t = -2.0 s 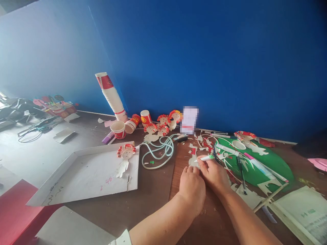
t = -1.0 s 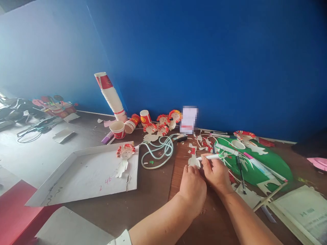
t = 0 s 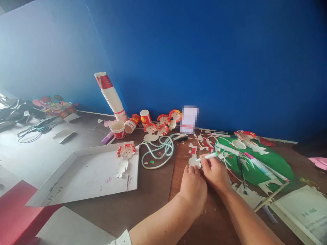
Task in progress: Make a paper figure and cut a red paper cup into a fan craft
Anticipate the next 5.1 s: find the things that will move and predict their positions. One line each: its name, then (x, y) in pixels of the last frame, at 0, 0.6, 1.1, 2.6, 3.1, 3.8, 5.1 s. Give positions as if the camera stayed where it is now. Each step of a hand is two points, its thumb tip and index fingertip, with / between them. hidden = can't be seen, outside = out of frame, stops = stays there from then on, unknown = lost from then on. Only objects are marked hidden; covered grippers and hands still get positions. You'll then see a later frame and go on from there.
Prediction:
white paper figure cutout: (194, 162) (194, 162) (194, 162) (194, 162) (194, 162) (194, 162) (197, 155)
left hand: (202, 183)/(199, 173) (202, 186)/(200, 172) (202, 190)/(200, 175) (202, 187)/(198, 172) (201, 189)/(199, 172) (202, 187)/(200, 173) (197, 159)/(195, 160)
right hand: (202, 157)/(201, 157) (201, 158)/(201, 158) (202, 157)/(201, 157) (202, 156)/(203, 156) (203, 156)/(203, 155) (207, 156)/(205, 152) (205, 154)/(208, 152)

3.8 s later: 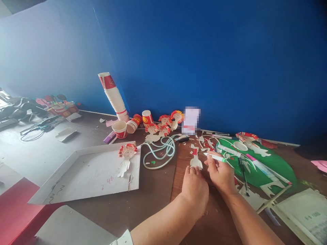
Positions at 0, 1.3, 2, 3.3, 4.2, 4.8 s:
white paper figure cutout: (196, 163) (199, 156) (198, 155) (195, 163) stops
left hand: (203, 188)/(201, 174) (198, 160)/(197, 161) (197, 157)/(193, 157) (197, 179)/(197, 175) (201, 181)/(198, 173) (201, 184)/(199, 171)
right hand: (209, 157)/(207, 153) (206, 154)/(210, 153) (204, 157)/(206, 153) (213, 156)/(212, 147) (205, 159)/(205, 159) (204, 159)/(204, 160)

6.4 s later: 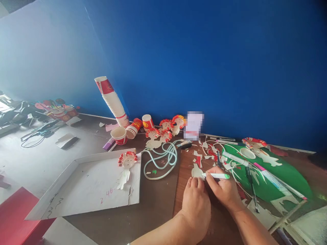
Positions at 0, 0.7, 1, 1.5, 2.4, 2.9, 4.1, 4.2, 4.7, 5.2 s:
white marker with green end: (217, 176) (217, 174) (216, 175) (216, 175) (217, 176) (216, 176) (209, 175) stops
right hand: (208, 173)/(208, 176) (207, 171)/(208, 174) (207, 172)/(207, 174) (207, 173)/(209, 176) (210, 174)/(210, 178) (206, 173)/(206, 173) (201, 173)/(200, 174) (201, 173)/(201, 174) (200, 174)/(201, 176) (200, 174)/(201, 177)

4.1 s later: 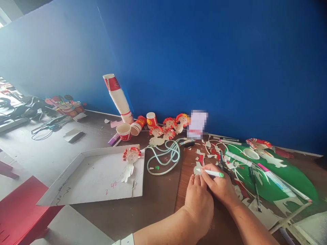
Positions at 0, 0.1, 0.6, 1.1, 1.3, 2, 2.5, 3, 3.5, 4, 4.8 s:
white marker with green end: (212, 173) (212, 173) (211, 173) (211, 174) (211, 174) (211, 175) (218, 173) (223, 170) (225, 169) (221, 171) (213, 182)
left hand: (209, 198)/(207, 180) (209, 199)/(208, 180) (210, 198)/(209, 180) (210, 197)/(208, 179) (210, 199)/(209, 181) (212, 203)/(210, 184) (213, 204)/(210, 182) (209, 198)/(205, 181) (218, 222)/(212, 213) (199, 199)/(201, 183) (202, 198)/(203, 181)
right hand: (203, 170)/(203, 171) (203, 170)/(203, 172) (203, 172)/(204, 173) (202, 172)/(203, 174) (203, 172)/(203, 175) (202, 173)/(203, 176) (208, 169)/(207, 168) (214, 164)/(213, 163) (216, 165)/(214, 163) (212, 167)/(210, 166) (204, 179)/(202, 179)

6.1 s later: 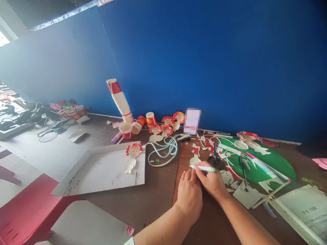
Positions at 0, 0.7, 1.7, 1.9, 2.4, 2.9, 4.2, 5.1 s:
left hand: (200, 186)/(198, 170) (200, 186)/(199, 171) (198, 184)/(197, 171) (198, 185)/(197, 174) (199, 185)/(199, 172) (199, 186)/(199, 172) (201, 184)/(198, 174) (198, 184)/(198, 178)

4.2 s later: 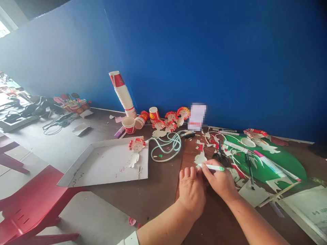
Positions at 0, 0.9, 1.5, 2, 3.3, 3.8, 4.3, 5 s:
left hand: (205, 181)/(202, 171) (202, 180)/(202, 174) (205, 181)/(201, 171) (201, 179)/(199, 168) stops

